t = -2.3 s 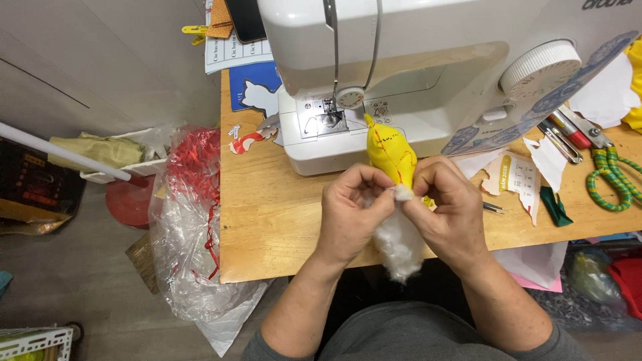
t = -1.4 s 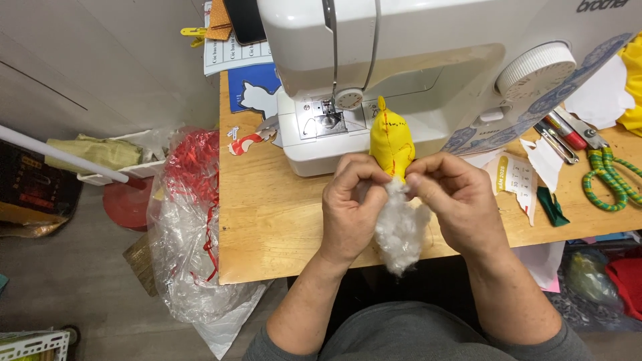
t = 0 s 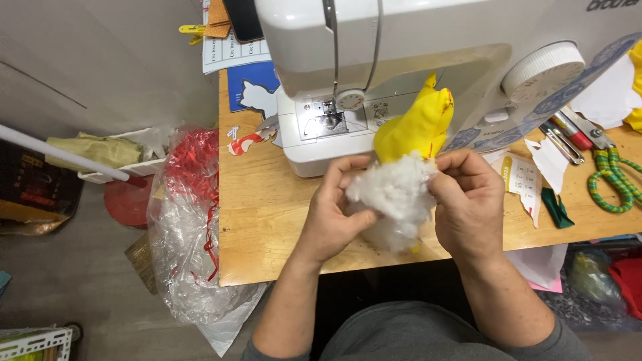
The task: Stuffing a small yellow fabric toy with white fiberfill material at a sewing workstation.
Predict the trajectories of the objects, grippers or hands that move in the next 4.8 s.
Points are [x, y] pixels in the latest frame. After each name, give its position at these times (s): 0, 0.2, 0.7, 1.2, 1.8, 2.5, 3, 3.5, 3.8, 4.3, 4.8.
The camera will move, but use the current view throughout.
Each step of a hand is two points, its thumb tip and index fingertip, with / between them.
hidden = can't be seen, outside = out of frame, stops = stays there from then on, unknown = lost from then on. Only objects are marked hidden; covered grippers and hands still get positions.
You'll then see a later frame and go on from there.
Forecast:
yellow fabric toy: [416, 128] [413, 132] [411, 141] [403, 142] [418, 140] [396, 149] [403, 147] [385, 154] [394, 152] [407, 146] [394, 149]
clump of white fiberfill: [395, 194] [397, 197] [399, 213] [390, 210] [396, 205] [390, 213] [387, 205] [387, 208] [372, 191] [383, 191] [381, 194]
left hand: [387, 216]/[367, 160] [388, 197]/[384, 181] [404, 192]/[386, 164] [380, 182]/[376, 172] [392, 203]/[412, 184] [383, 186]/[390, 191] [371, 208]/[386, 190] [382, 194]/[387, 186] [372, 190]/[362, 176] [365, 220]/[390, 186] [381, 194]/[391, 196]
right hand: [427, 176]/[433, 166] [421, 178]/[426, 171] [409, 192]/[414, 189] [401, 194]/[405, 195] [404, 195]/[408, 193] [400, 200]/[404, 200] [393, 192]/[399, 195] [395, 197]/[398, 198] [388, 198]/[391, 203] [396, 192]/[400, 198] [393, 195]/[395, 198]

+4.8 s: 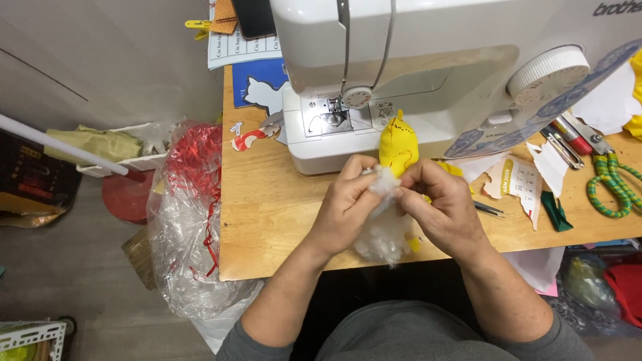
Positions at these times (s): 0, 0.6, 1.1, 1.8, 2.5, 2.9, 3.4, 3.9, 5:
yellow fabric toy: [398, 146] [396, 147] [393, 146] [398, 144] [406, 141] [389, 148] [383, 148] [399, 138] [410, 134]
clump of white fiberfill: [384, 191] [389, 195] [384, 192] [383, 190] [381, 197] [375, 213] [383, 214] [395, 212] [397, 198]
left hand: [384, 191]/[395, 193] [391, 203]/[398, 183] [388, 184]/[397, 178] [388, 186]/[392, 176] [377, 196]/[393, 166] [380, 191]/[373, 166] [383, 183]/[359, 179] [383, 197]/[395, 180] [389, 208]/[397, 196]
right hand: [396, 192]/[398, 195] [408, 186]/[409, 185] [402, 184]/[399, 177] [402, 183]/[399, 179] [402, 180]/[402, 178] [394, 194]/[391, 188] [394, 200]/[392, 200] [409, 195]/[405, 190] [408, 185]/[406, 184]

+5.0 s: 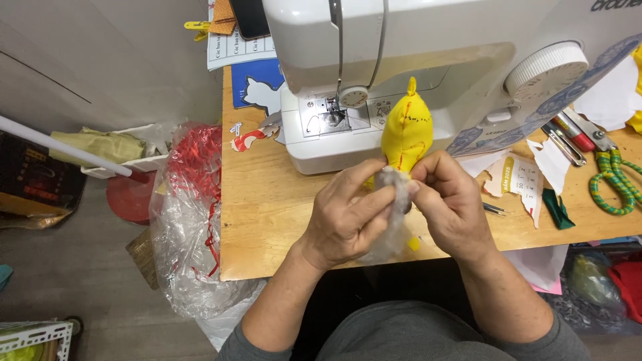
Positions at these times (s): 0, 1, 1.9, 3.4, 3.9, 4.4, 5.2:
yellow fabric toy: [407, 132] [393, 137] [394, 134] [396, 133] [388, 131] [404, 128] [408, 128]
clump of white fiberfill: [395, 197] [379, 199] [378, 174] [375, 178] [386, 175] [390, 169] [399, 176]
left hand: [387, 206]/[395, 194] [379, 180]/[373, 177] [384, 189]/[389, 178] [388, 179]/[377, 164] [387, 177]/[383, 172] [388, 195]/[396, 174] [401, 198]/[408, 167]
right hand: [406, 183]/[404, 182] [389, 194]/[389, 198] [392, 187]/[392, 192] [395, 181]/[406, 170] [405, 169]/[404, 171] [409, 175]/[408, 181] [414, 172]/[413, 175]

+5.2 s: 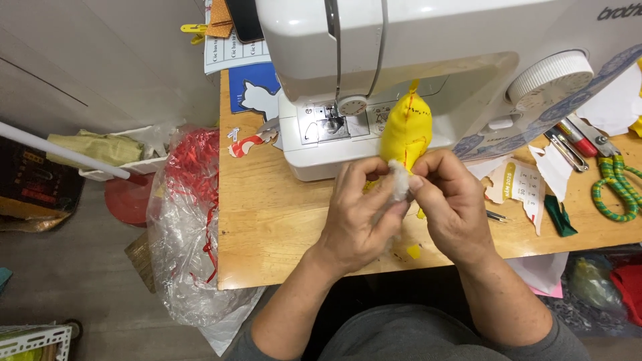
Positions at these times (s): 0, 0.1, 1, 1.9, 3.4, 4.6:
yellow fabric toy: [407, 133] [406, 135] [388, 144] [391, 146] [418, 186] [420, 180]
clump of white fiberfill: [398, 183] [394, 183] [393, 189] hidden [392, 194] [391, 185]
left hand: [400, 205]/[407, 173] [396, 206]/[406, 187] [387, 185]/[391, 171] [381, 182]/[383, 173] [427, 219]/[419, 192] [422, 210]/[419, 193]
right hand: [414, 177]/[412, 180] [409, 182]/[407, 186] [405, 190]/[402, 195] [375, 194]/[377, 199] [447, 144]/[393, 156] [406, 167]/[407, 147]

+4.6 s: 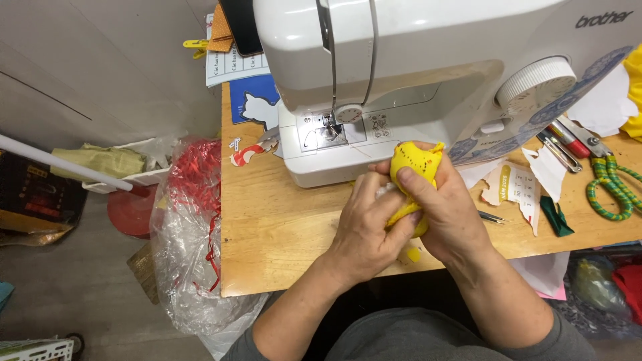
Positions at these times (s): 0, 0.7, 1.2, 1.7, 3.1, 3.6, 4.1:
yellow fabric toy: [413, 183] [411, 189] [422, 193] [407, 185] [399, 158] [397, 160] [394, 159]
clump of white fiberfill: [386, 189] [391, 199] [408, 209] [399, 205] [409, 196] hidden hidden
left hand: [416, 212]/[414, 196] [407, 210]/[398, 189] [398, 205]/[410, 187] [391, 199]/[387, 191] [395, 198]/[403, 193] [395, 194]/[391, 184] [395, 191]/[385, 183]
right hand: [400, 171]/[401, 152] [415, 165]/[398, 145] [433, 154]/[413, 137] [422, 157]/[442, 121] [412, 192]/[415, 185] [402, 206]/[413, 186] [400, 196]/[402, 188]

